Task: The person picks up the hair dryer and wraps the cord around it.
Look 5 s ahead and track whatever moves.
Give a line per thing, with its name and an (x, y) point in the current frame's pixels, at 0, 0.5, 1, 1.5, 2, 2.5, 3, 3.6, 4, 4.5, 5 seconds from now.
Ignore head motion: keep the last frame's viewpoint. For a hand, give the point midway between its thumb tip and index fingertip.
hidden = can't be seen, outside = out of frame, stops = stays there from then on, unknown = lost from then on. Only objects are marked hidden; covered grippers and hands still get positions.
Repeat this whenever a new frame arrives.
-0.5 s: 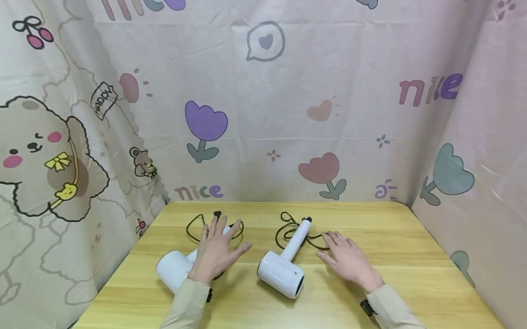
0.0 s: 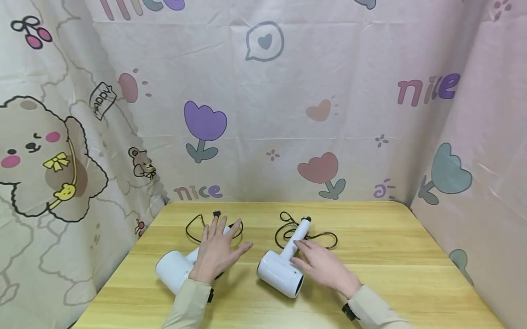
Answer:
white hair dryer with black cord: (284, 265) (281, 262) (294, 259) (307, 254) (332, 232) (343, 226) (341, 222) (340, 216) (344, 218) stops
right hand: (289, 253) (268, 271) (281, 272) (296, 263) (329, 230) (349, 220) (353, 215) (343, 206) (347, 209) stops

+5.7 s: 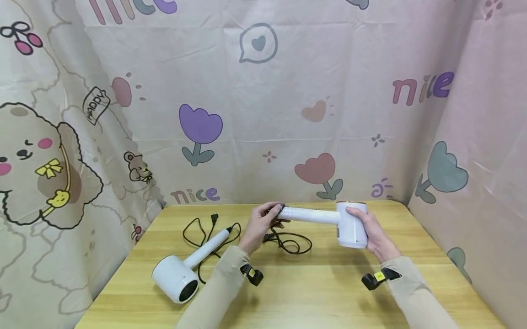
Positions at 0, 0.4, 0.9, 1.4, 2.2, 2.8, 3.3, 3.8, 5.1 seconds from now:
white hair dryer with black cord: (340, 218) (337, 218) (335, 217) (328, 218) (336, 208) (341, 216) (346, 212) (345, 207) (352, 211)
left hand: (277, 206) (277, 208) (271, 213) (268, 211) (277, 216) (275, 212) (277, 212) (289, 220) (276, 205)
right hand: (345, 210) (340, 208) (337, 207) (333, 206) (339, 200) (343, 205) (353, 203) (353, 199) (355, 200)

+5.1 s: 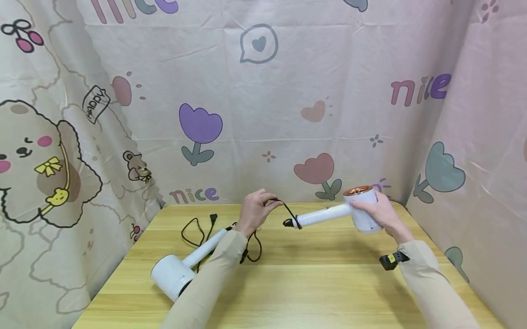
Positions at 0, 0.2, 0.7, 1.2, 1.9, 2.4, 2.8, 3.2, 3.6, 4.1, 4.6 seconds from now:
left hand: (275, 204) (275, 202) (279, 205) (281, 216) (288, 219) (278, 213) (277, 203) (270, 199) (273, 210) (287, 225) (288, 224)

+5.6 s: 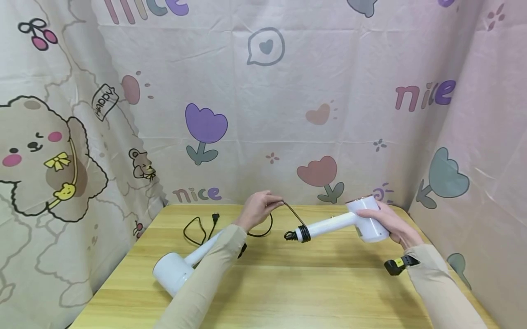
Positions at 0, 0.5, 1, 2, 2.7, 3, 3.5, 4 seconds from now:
white hair dryer with black cord: (355, 218) (358, 218) (354, 208) (353, 210) (355, 218) (360, 220) (366, 223) (356, 210)
left hand: (279, 205) (281, 211) (292, 221) (282, 218) (281, 206) (281, 206) (281, 214) (286, 231)
right hand: (356, 210) (362, 212) (359, 202) (359, 200) (357, 209) (363, 212) (370, 215) (360, 204)

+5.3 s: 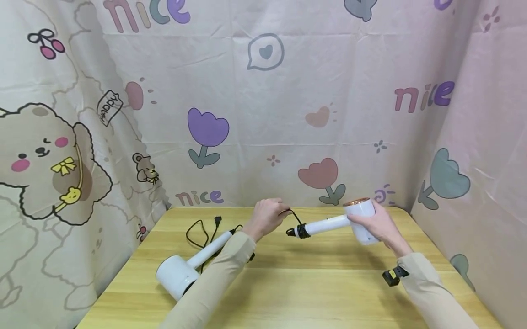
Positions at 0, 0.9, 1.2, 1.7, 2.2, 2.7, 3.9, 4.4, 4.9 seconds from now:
white hair dryer with black cord: (350, 220) (351, 222) (355, 221) (356, 209) (359, 203) (360, 204) (351, 231) (353, 231) (357, 221)
left hand: (286, 214) (278, 202) (277, 208) (282, 218) (298, 226) (297, 220) (276, 203) (272, 203) (276, 212)
right hand: (352, 211) (353, 214) (358, 213) (362, 203) (366, 197) (366, 196) (352, 222) (356, 224) (362, 215)

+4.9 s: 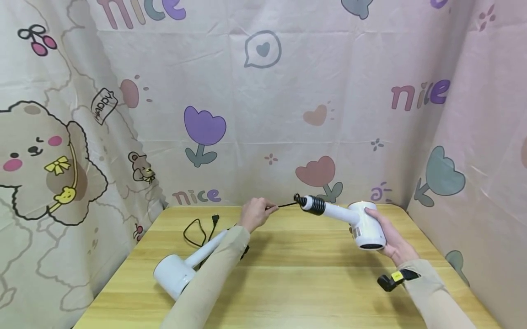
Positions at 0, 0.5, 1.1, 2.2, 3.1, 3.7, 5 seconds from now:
white hair dryer with black cord: (354, 218) (354, 213) (356, 212) (353, 222) (346, 227) (342, 222) (327, 216)
left hand: (274, 210) (290, 231) (295, 232) (282, 202) (283, 206) (284, 217) (284, 209)
right hand: (360, 213) (360, 208) (360, 205) (354, 215) (344, 222) (342, 217) (335, 206)

